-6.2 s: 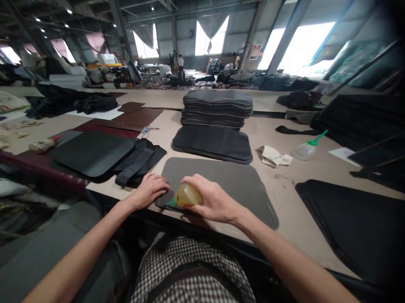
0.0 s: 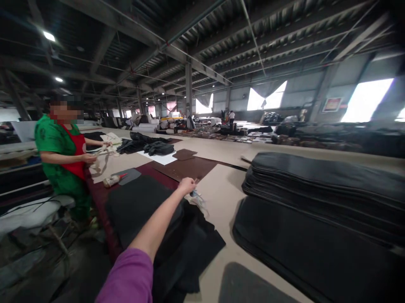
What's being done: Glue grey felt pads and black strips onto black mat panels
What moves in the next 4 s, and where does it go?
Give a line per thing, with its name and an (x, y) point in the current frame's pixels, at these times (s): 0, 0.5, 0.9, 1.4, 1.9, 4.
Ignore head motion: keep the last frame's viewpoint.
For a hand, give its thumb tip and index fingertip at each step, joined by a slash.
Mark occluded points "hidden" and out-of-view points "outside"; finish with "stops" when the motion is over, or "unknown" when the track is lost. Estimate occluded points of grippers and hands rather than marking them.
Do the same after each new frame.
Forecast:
light blue scissors: (195, 194) (161, 172) stops
left hand: (197, 184)/(194, 182) (223, 234)/(227, 219) outside unknown

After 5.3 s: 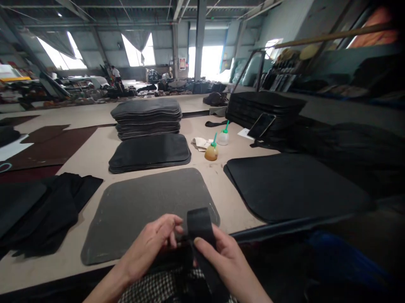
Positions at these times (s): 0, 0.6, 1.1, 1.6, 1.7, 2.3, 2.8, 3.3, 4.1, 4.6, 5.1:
black fabric strip: (201, 233) (175, 236) (182, 204) (182, 204) (182, 202) (182, 203) (180, 202) stops
black fabric strip: hidden hidden hidden hidden hidden hidden hidden hidden outside (69, 225) (101, 232)
left hand: (173, 220)/(181, 226) (162, 195)/(161, 202) (174, 171)/(172, 173) (175, 171)/(172, 172) (175, 172)/(174, 170) (178, 178)/(177, 177) (177, 179)/(175, 174) (88, 210)/(89, 196) (5, 206)/(16, 200) unknown
right hand: (196, 239)/(188, 232) (189, 258)/(184, 241) (193, 216)/(191, 215) (191, 214)/(191, 217) (191, 217)/(193, 217) (190, 224)/(190, 220) (195, 235)/(179, 230) (194, 228)/(184, 216) (178, 229)/(170, 219) (125, 257)/(115, 236) (138, 251)/(137, 234)

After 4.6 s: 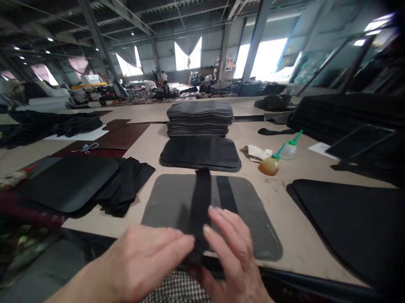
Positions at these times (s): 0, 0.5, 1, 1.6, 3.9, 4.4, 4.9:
black fabric strip: (200, 210) (182, 219) (170, 202) (173, 198) (235, 218) stops
black mat panel: (354, 227) (354, 227) (354, 227) (354, 227) (354, 227) (354, 227) (394, 239)
right hand: (203, 252)/(204, 229) (194, 247)/(191, 229) (173, 228)/(172, 221) (175, 222)/(177, 222) outside/(282, 302) (351, 273)/(365, 277) (374, 260)/(387, 261)

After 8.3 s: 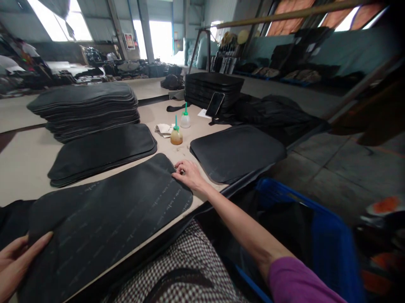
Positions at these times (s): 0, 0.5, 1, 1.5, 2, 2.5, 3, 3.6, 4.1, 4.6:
black mat panel: (108, 221) (111, 219) (118, 216) (137, 206) (140, 204) (142, 204) (137, 205) (134, 208) (137, 206) (138, 206)

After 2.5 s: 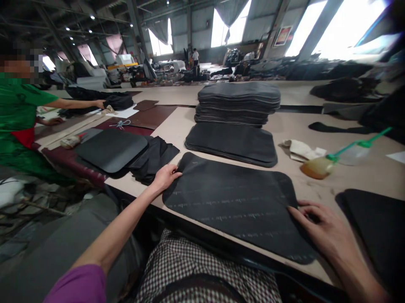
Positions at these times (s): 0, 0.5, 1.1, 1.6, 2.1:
black mat panel: (238, 204) (233, 201) (227, 200) stops
left hand: (181, 173)/(177, 175) (180, 173)/(178, 165) (185, 171)/(184, 160) (189, 177)/(187, 164) (190, 177)/(187, 164)

